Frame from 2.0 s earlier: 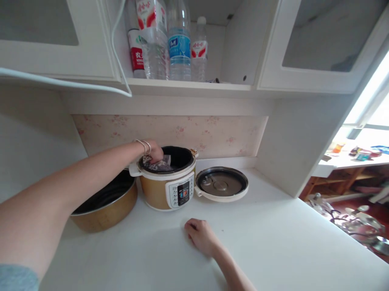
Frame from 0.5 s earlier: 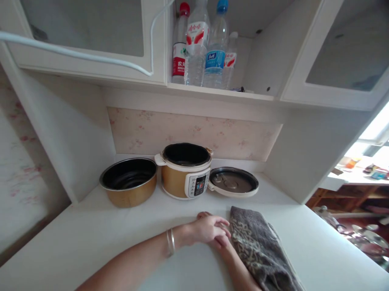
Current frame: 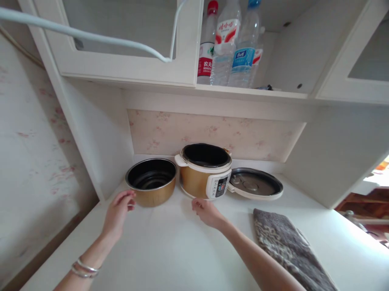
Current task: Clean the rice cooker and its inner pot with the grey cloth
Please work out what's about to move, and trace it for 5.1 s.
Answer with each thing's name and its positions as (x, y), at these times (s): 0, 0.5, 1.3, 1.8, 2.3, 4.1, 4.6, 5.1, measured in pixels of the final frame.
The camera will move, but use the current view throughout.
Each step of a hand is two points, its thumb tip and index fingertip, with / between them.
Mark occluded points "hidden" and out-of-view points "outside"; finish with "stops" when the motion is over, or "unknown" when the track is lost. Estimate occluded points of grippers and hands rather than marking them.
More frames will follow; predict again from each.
gold inner pot with black lining: (152, 180) (151, 181) (171, 140) (208, 141) (205, 151) (200, 154) stops
white and brown cooker lid: (255, 184) (255, 184) (255, 184) (255, 184) (255, 184) hidden (252, 181) (254, 172)
left hand: (135, 196)/(135, 193) (132, 183)/(133, 177) (142, 166)/(142, 150) (197, 153)/(193, 143) (193, 168)/(190, 156) (172, 158)/(171, 153) stops
right hand: (195, 205)/(191, 206) (165, 177)/(168, 172) (206, 139)/(201, 129) (232, 135)/(230, 126) (226, 147)/(221, 144) unknown

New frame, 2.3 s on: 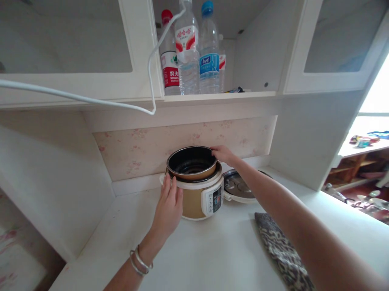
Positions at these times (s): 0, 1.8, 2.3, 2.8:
white and brown cooker lid: (242, 187) hidden (246, 183) (245, 174)
left hand: (182, 189)/(177, 175) (156, 182)/(154, 174) stops

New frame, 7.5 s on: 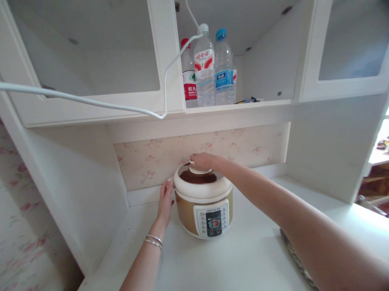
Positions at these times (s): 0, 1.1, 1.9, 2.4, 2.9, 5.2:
grey patterned cloth: (295, 259) (344, 277) (256, 157) (215, 158) (231, 168) (207, 180)
white and brown cooker lid: (202, 180) (213, 176) stops
gold and white rice cooker: (204, 211) (217, 208) stops
left hand: (170, 185)/(170, 182) (175, 184)/(173, 181) (184, 180)/(183, 178) (183, 180)/(182, 178) (182, 180)/(182, 179) (202, 167)/(202, 164)
right hand: (190, 166)/(191, 162) outside/(320, 271) (249, 149)/(245, 147) (205, 151)/(206, 155) (224, 161)/(220, 159) (273, 256)/(274, 270)

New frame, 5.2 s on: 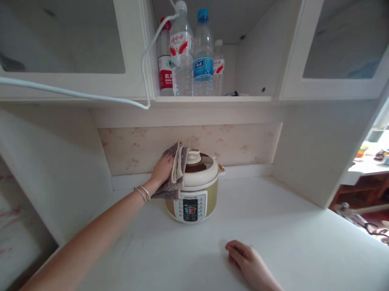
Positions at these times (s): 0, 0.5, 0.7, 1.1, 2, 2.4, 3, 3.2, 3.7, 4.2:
grey patterned cloth: (174, 171) (177, 168) (183, 164) (183, 166) (213, 184) (223, 190) (219, 218) (211, 225) (276, 265) (309, 272)
gold and white rice cooker: (193, 200) (193, 200) (193, 200) (193, 200) (193, 200) (193, 200) (193, 200) (193, 200) (193, 200) (205, 197)
left hand: (176, 158)/(178, 155) (211, 177)/(210, 163) (222, 169)/(217, 157) (222, 175)/(219, 163) unknown
right hand: (228, 246)/(227, 257) (228, 246)/(227, 257) (228, 246)/(227, 259) (229, 248)/(228, 259) (228, 250)/(223, 253) (229, 251)/(225, 254) (234, 236)/(232, 234) (235, 235)/(232, 227) (302, 250)/(295, 244) (349, 281)/(353, 277)

